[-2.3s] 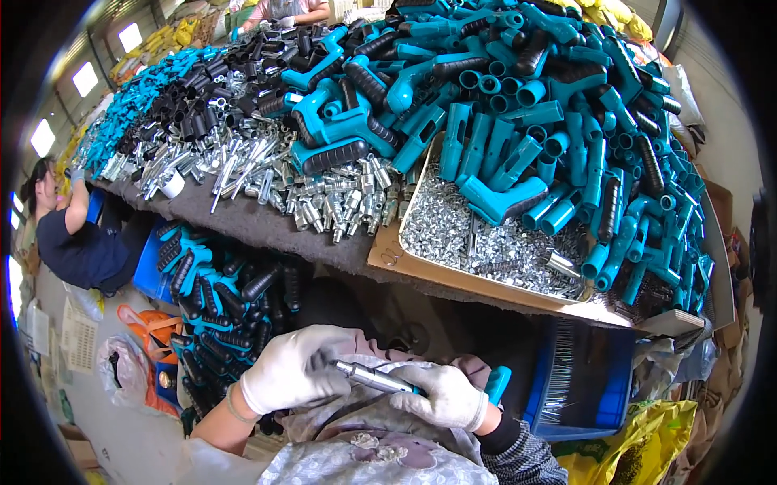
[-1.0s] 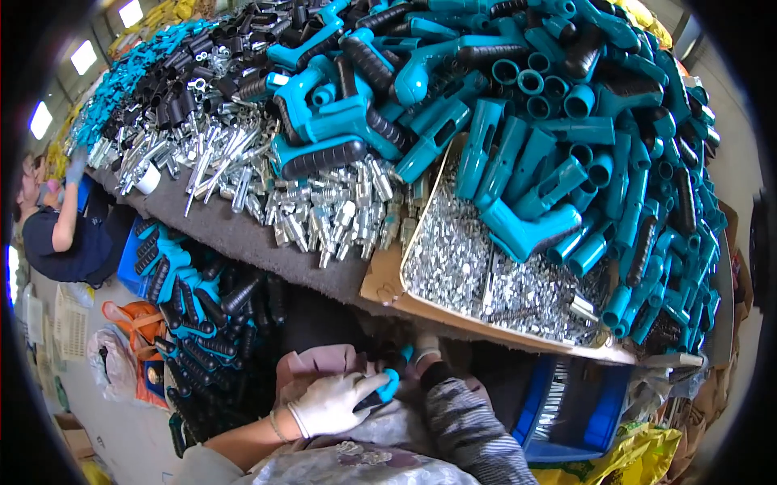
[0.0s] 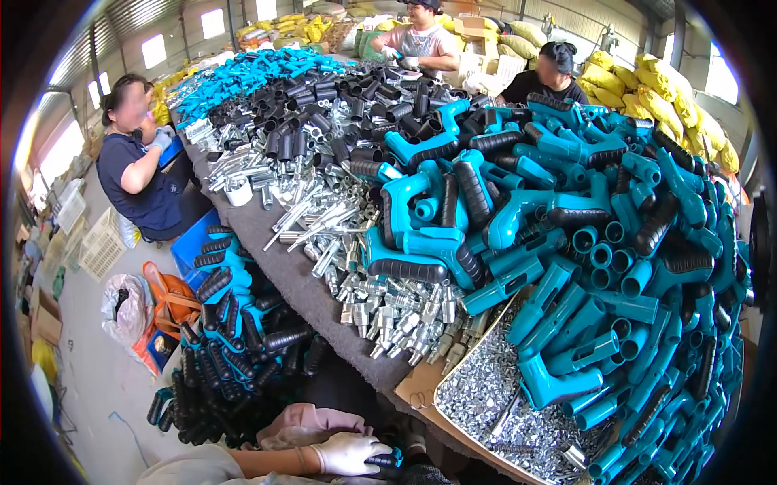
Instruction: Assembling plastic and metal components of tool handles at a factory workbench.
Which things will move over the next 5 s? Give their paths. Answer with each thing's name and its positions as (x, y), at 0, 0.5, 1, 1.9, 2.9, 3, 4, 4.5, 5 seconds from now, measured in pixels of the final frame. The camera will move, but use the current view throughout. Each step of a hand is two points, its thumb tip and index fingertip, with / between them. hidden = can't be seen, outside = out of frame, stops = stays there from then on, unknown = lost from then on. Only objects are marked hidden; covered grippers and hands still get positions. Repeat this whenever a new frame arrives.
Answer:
teal tool handle with black grip: (384, 460) (393, 458) (412, 456) (364, 420) (260, 335) (274, 337) hidden hidden hidden
bunch of silver metal tubes: hidden hidden hidden hidden hidden hidden hidden (257, 211) (310, 219)
left hand: (379, 470)/(390, 453) (390, 470)/(401, 450) (411, 459)/(408, 447) (342, 432)/(353, 399) (266, 355)/(261, 324) (279, 345)/(271, 318) (333, 270)/(330, 251) (269, 214)/(282, 199) (313, 226)/(303, 225)
right hand: (391, 428)/(395, 415) (401, 425)/(407, 413) (425, 425)/(434, 413) (476, 443)/(467, 434) (452, 447)/(449, 439) (448, 449)/(447, 439) (392, 439)/(386, 433) (398, 452)/(390, 447) (395, 450)/(387, 444)

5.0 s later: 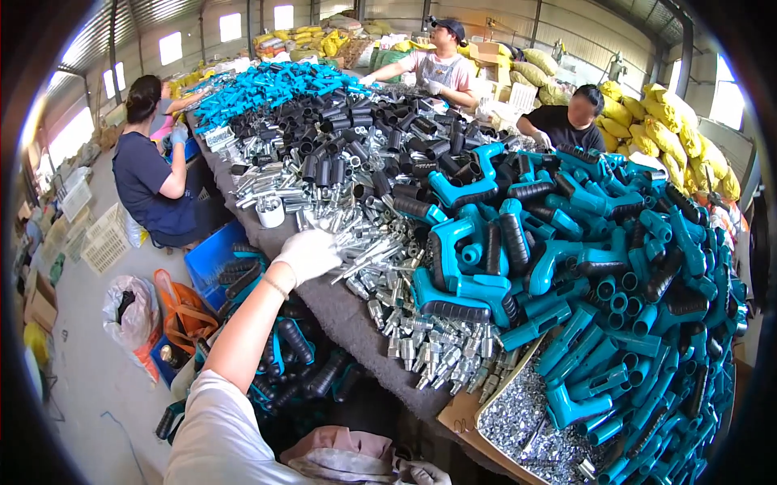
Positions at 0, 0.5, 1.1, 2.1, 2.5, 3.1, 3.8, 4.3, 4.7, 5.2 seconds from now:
bunch of silver metal tubes: (340, 246) (306, 287) (389, 472) (413, 464) (433, 406) outside outside outside stops
left hand: (344, 254)/(332, 251) (312, 302)/(294, 298) (389, 471)/(410, 455) (428, 460)/(448, 427) (451, 417)/(446, 398) (408, 450)/(421, 433) outside outside outside outside
right hand: (414, 468)/(405, 463) (396, 466)/(388, 459) outside/(405, 481) outside/(403, 478) (440, 484)/(422, 474) outside outside outside outside outside

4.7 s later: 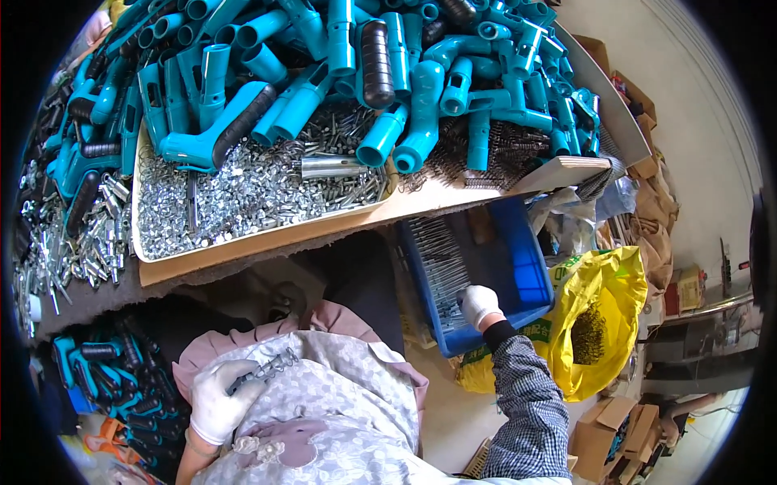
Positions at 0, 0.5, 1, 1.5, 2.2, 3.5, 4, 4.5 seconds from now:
bunch of silver metal tubes: (261, 372) (262, 372) (255, 376) (245, 375) (242, 371) (236, 362) (195, 367) (204, 369)
thin metal rod: hidden hidden hidden hidden hidden (273, 363) (243, 376) (250, 376)
left hand: (259, 389)/(251, 371) (256, 391)/(248, 373) (250, 391)/(242, 373) (246, 391)/(237, 374) (243, 386)/(233, 372) (254, 392)/(227, 352) (209, 392)/(186, 363) (210, 392)/(192, 363)
right hand: (464, 302)/(464, 303) (460, 313)/(461, 314) (446, 316)/(449, 318) (453, 307)/(454, 310) (451, 301)/(452, 306) (298, 355)/(304, 338) (252, 387)/(246, 372) (258, 378)/(258, 375)

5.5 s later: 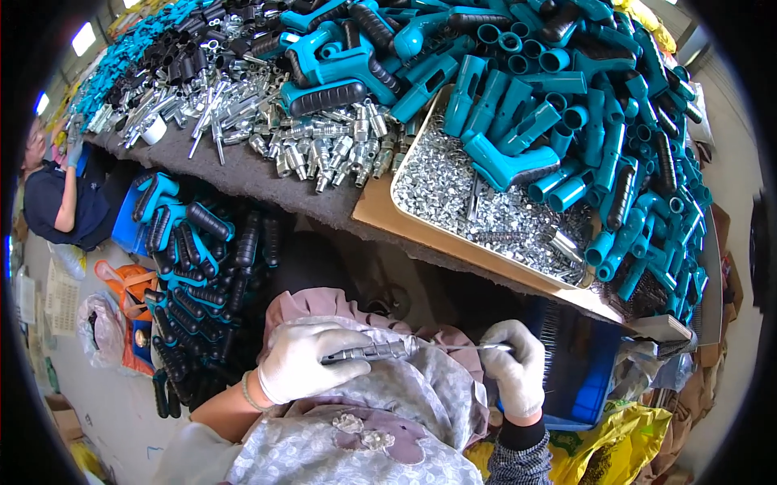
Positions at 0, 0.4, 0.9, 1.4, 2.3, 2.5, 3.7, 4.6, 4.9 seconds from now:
bunch of silver metal tubes: (368, 352) (381, 372) (390, 366) (397, 361) (383, 351) (369, 350) (383, 353) (373, 358) (369, 375)
thin metal rod: (467, 348) (435, 368) (450, 358) hidden hidden hidden hidden hidden hidden
teal slotted plastic sleeve: hidden hidden hidden hidden hidden hidden (633, 292) (468, 359) (423, 380)
left hand: (365, 367)/(366, 342) (378, 388)/(383, 362) (381, 382)/(383, 359) (389, 372)/(391, 354) (379, 366)/(379, 344) (370, 364)/(368, 344) (381, 366)/(379, 343) (365, 373)/(371, 347) (384, 392)/(391, 360)
right hand: (489, 351)/(488, 344) (420, 376)/(426, 360) (475, 361)/(466, 342) (434, 386)/(434, 363) (618, 251)/(607, 229) (657, 275)/(654, 260) (651, 317)/(653, 308) (501, 362)/(501, 351) (428, 393)/(427, 368)

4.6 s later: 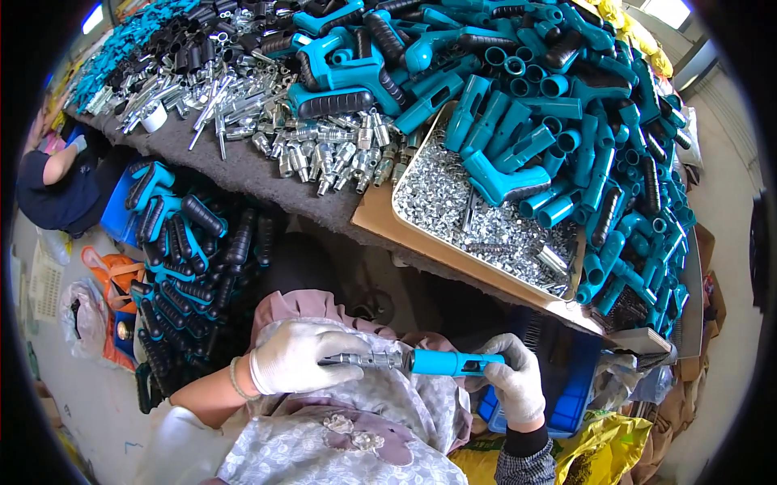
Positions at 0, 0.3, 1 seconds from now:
bunch of silver metal tubes: (364, 359) (360, 375) hidden
teal slotted plastic sleeve: (455, 363) (412, 381) (393, 379)
left hand: (357, 373)/(363, 349) (374, 392)/(381, 361) (390, 401)/(409, 367)
right hand: (488, 366)/(487, 356) (417, 395)/(416, 370) (398, 390)/(393, 340)

